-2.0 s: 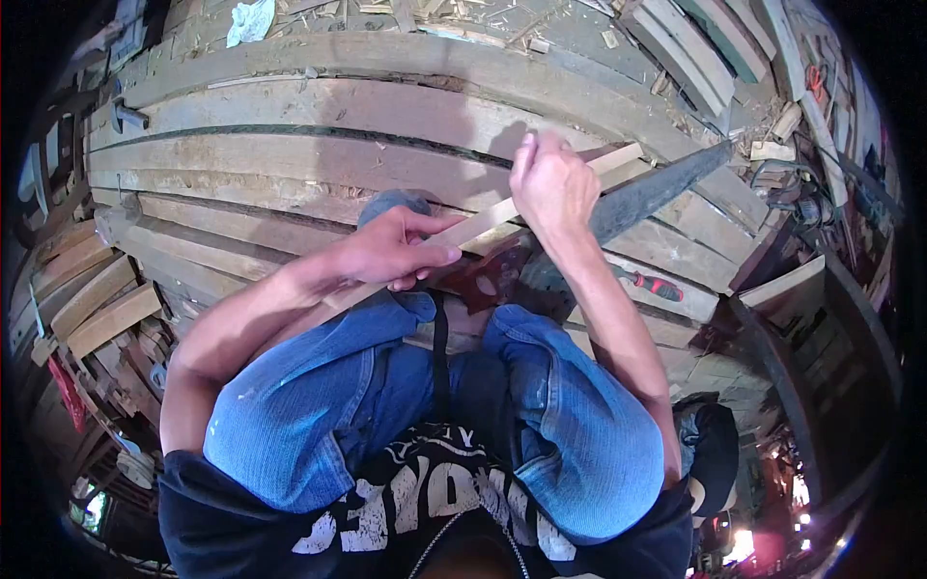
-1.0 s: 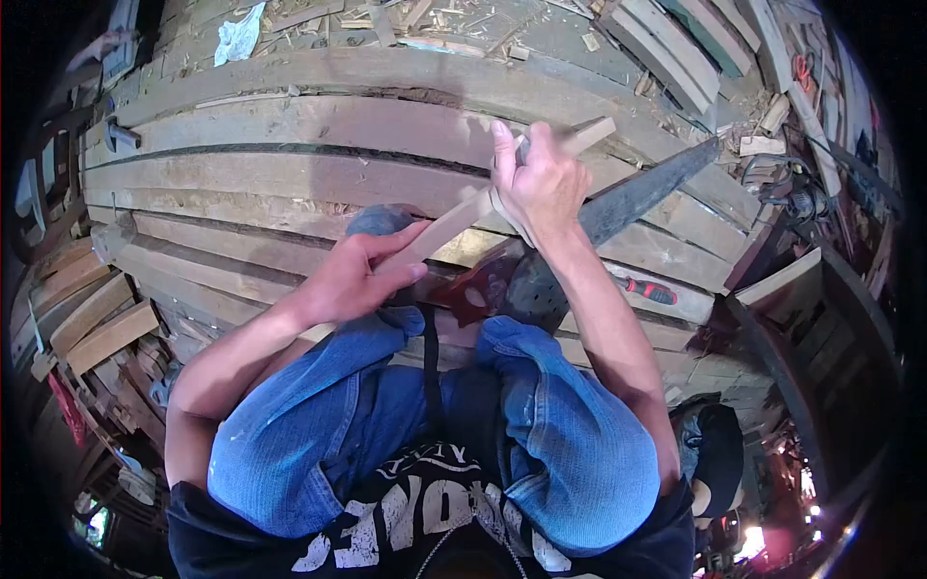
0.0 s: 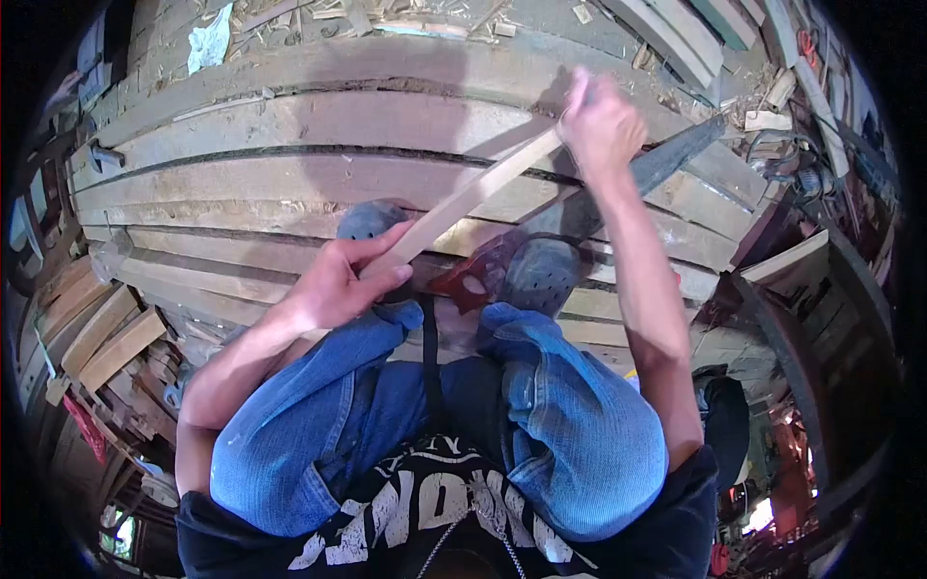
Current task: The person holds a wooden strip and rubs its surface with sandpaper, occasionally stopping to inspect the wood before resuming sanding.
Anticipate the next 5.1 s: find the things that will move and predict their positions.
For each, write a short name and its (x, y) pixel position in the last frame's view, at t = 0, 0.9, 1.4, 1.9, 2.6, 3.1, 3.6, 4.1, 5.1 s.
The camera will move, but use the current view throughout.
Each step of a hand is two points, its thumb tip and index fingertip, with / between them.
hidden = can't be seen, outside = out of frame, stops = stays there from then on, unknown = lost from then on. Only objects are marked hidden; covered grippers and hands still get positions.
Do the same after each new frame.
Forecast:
folded piece of sandpaper: (568, 119) (596, 99) (599, 103) (581, 119) (544, 141) (539, 147) (536, 142) (525, 156) (476, 189)
right hand: (582, 77)/(591, 103) (616, 59)/(624, 79) (613, 70)/(623, 88) (599, 81)/(603, 96) (560, 100)/(564, 119) (554, 105)/(561, 123) (551, 104)/(553, 119) (529, 111)/(534, 130) (491, 138)/(493, 153)

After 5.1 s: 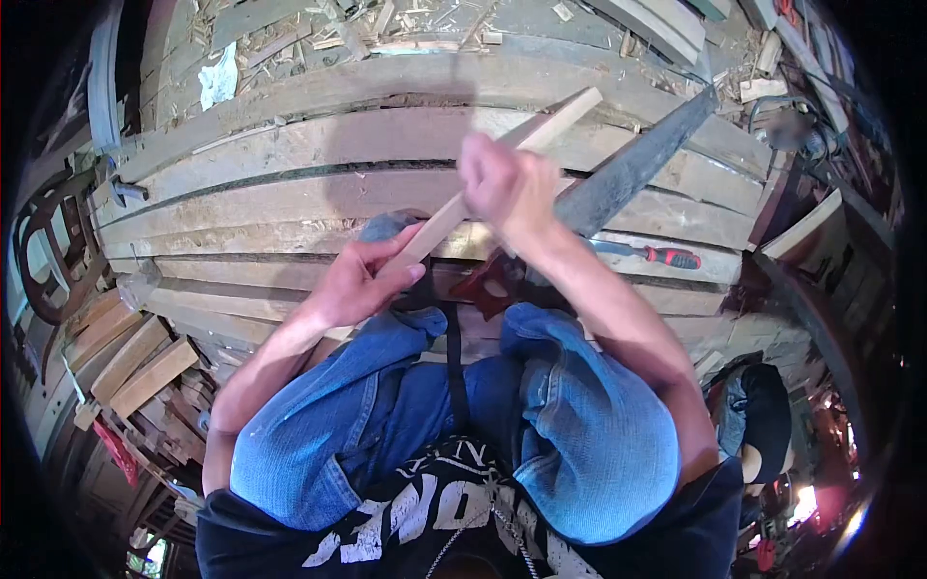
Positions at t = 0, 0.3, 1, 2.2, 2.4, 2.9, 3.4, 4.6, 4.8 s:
folded piece of sandpaper: (478, 185) (507, 158) (577, 99) (575, 122) (585, 105) (589, 84) (588, 106) (458, 205) (533, 141)
right hand: (485, 136)/(489, 150) (516, 115)/(519, 131) (591, 70)/(589, 80) (588, 82)/(592, 88) (599, 80)/(602, 88) (600, 57)/(604, 60) (599, 73)/(605, 78) (446, 149)/(470, 166) (524, 94)/(538, 116)

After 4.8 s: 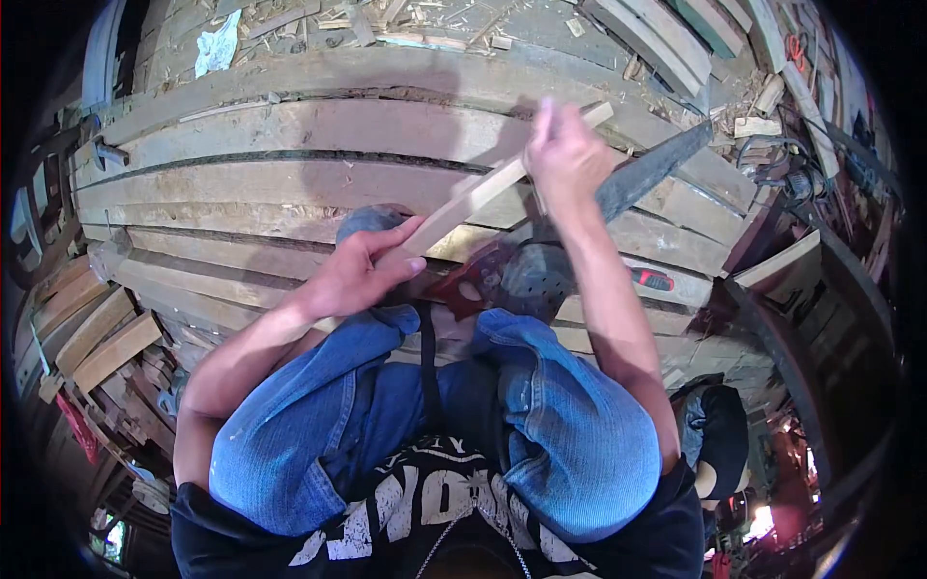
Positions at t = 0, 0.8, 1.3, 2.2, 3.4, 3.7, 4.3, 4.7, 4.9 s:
folded piece of sandpaper: (533, 153) (470, 183) (530, 155) (528, 144) (583, 119) (575, 118) (588, 124) (563, 127) (602, 108)
left hand: (420, 265)/(420, 224) (418, 259)/(423, 211) (436, 273)/(442, 218) (433, 275)/(440, 227) (432, 277)/(440, 230) (428, 274)/(434, 225) stops
right hand: (531, 106)/(542, 129) (468, 139)/(478, 165) (525, 120)/(525, 141) (530, 119)/(528, 124) (598, 102)/(596, 113) (584, 96)/(584, 106) (599, 98)/(595, 108) (592, 99)/(594, 106) (617, 90)/(621, 97)

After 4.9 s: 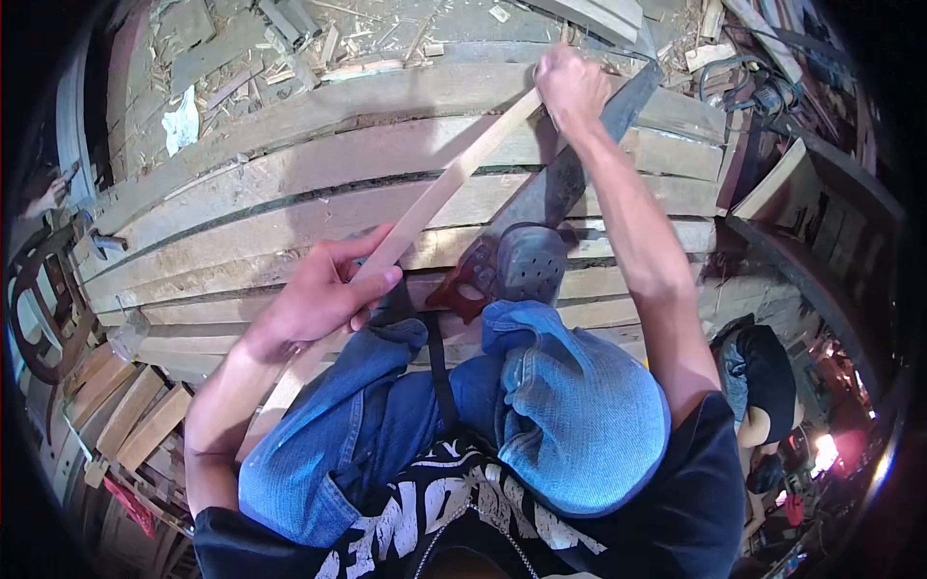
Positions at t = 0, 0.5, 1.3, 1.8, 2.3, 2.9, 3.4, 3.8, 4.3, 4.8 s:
long pale wooden strip: (382, 259) (383, 258) (383, 259) (386, 253) (384, 256) (385, 256) (404, 246) (399, 238) (399, 255) (399, 246)
folded piece of sandpaper: (539, 81) (539, 84) (543, 73) (548, 90) (548, 76) (550, 90) (596, 107) (558, 189) (615, 166) (664, 212)
left hand: (399, 278)/(401, 233) (398, 282)/(398, 235) (399, 275)/(397, 232) (396, 273)/(394, 222) (398, 275)/(396, 224) (400, 275)/(398, 227) (419, 263)/(422, 212) (414, 266)/(412, 207) (415, 293)/(409, 209) (414, 286)/(415, 197)
right hand: (546, 59)/(555, 64) (548, 62)/(554, 66) (555, 46)/(564, 51) (553, 60)/(561, 62) (551, 52)/(562, 53) (556, 67)/(565, 68) (597, 74)/(604, 76) (547, 141)/(539, 78) (619, 121)/(629, 45) (653, 145)/(721, 61)

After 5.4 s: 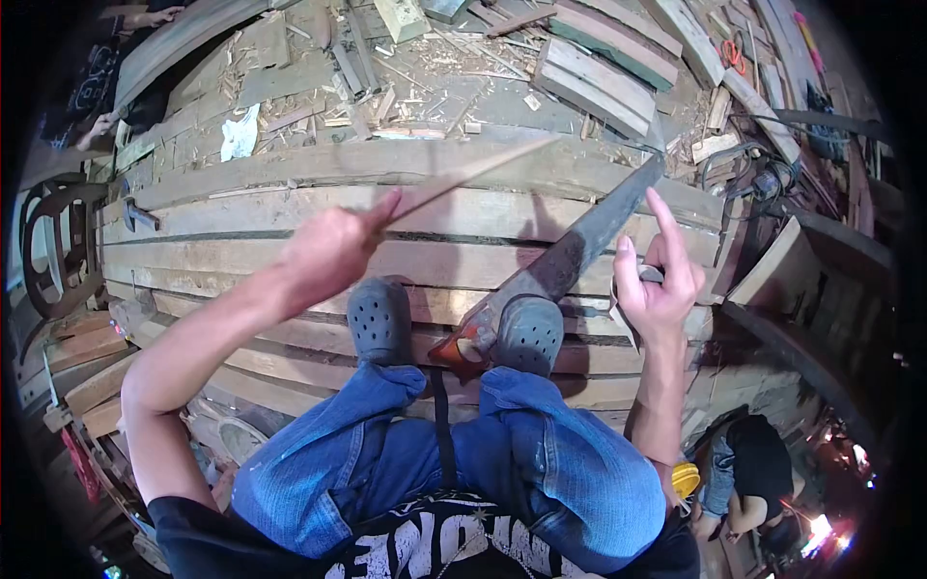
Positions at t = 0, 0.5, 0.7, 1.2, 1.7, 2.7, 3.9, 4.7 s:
long pale wooden strip: (394, 208) (365, 153) (361, 171) (413, 297) (424, 290) (387, 294) (322, 368) (391, 313)
folded piece of sandpaper: (632, 287) (637, 294) (633, 294) (564, 305) (554, 326) (536, 309) (508, 323) (484, 281)
left hand: (378, 237)/(399, 188) (331, 174)/(363, 137) (339, 192)/(370, 146) (405, 332)/(426, 270) (409, 340)/(431, 261) (393, 334)/(404, 264) (389, 314)/(384, 331) (401, 309)/(397, 328)
right hand: (629, 237)/(655, 189) (636, 246)/(658, 203) (632, 246)/(657, 199) (564, 253)/(558, 190) (551, 270)/(551, 203) (531, 278)/(525, 207) (498, 289)/(483, 226) (466, 244)/(486, 241)

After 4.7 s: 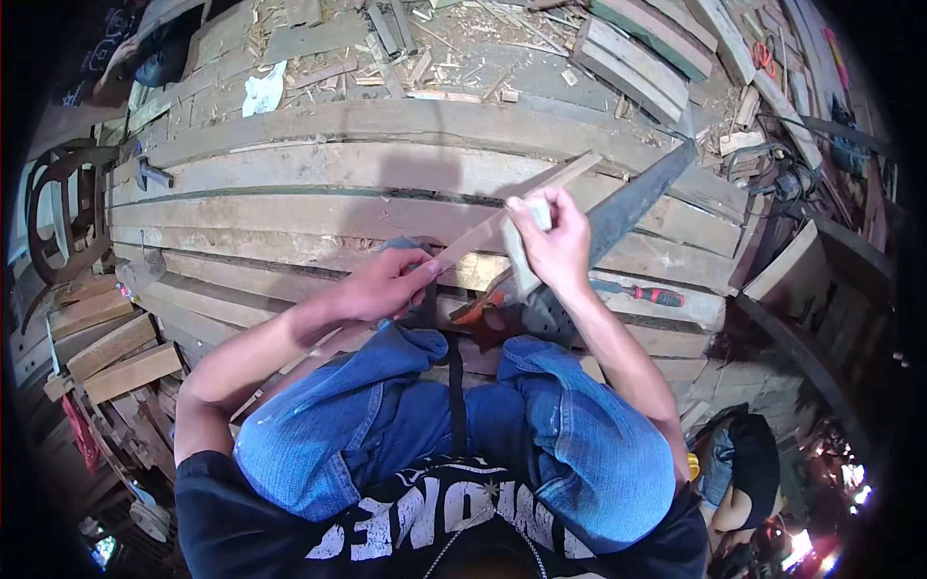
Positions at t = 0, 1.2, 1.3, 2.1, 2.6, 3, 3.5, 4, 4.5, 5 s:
folded piece of sandpaper: (524, 243) (503, 201) (533, 180) (565, 161) (521, 189) (540, 172) (520, 190) (579, 166) (577, 170) (558, 195)
left hand: (439, 266)/(431, 286) (435, 254)/(443, 279) (434, 255)/(444, 280) (435, 247)/(450, 281) stops
right hand: (510, 204)/(529, 204) (522, 215)/(503, 185) (540, 198)/(524, 169) (557, 178)/(543, 171) (525, 222)/(508, 216) (551, 195)/(534, 191) (517, 224)/(506, 216) (582, 163)/(570, 160) (568, 196)/(555, 175) (553, 194)/(563, 161)

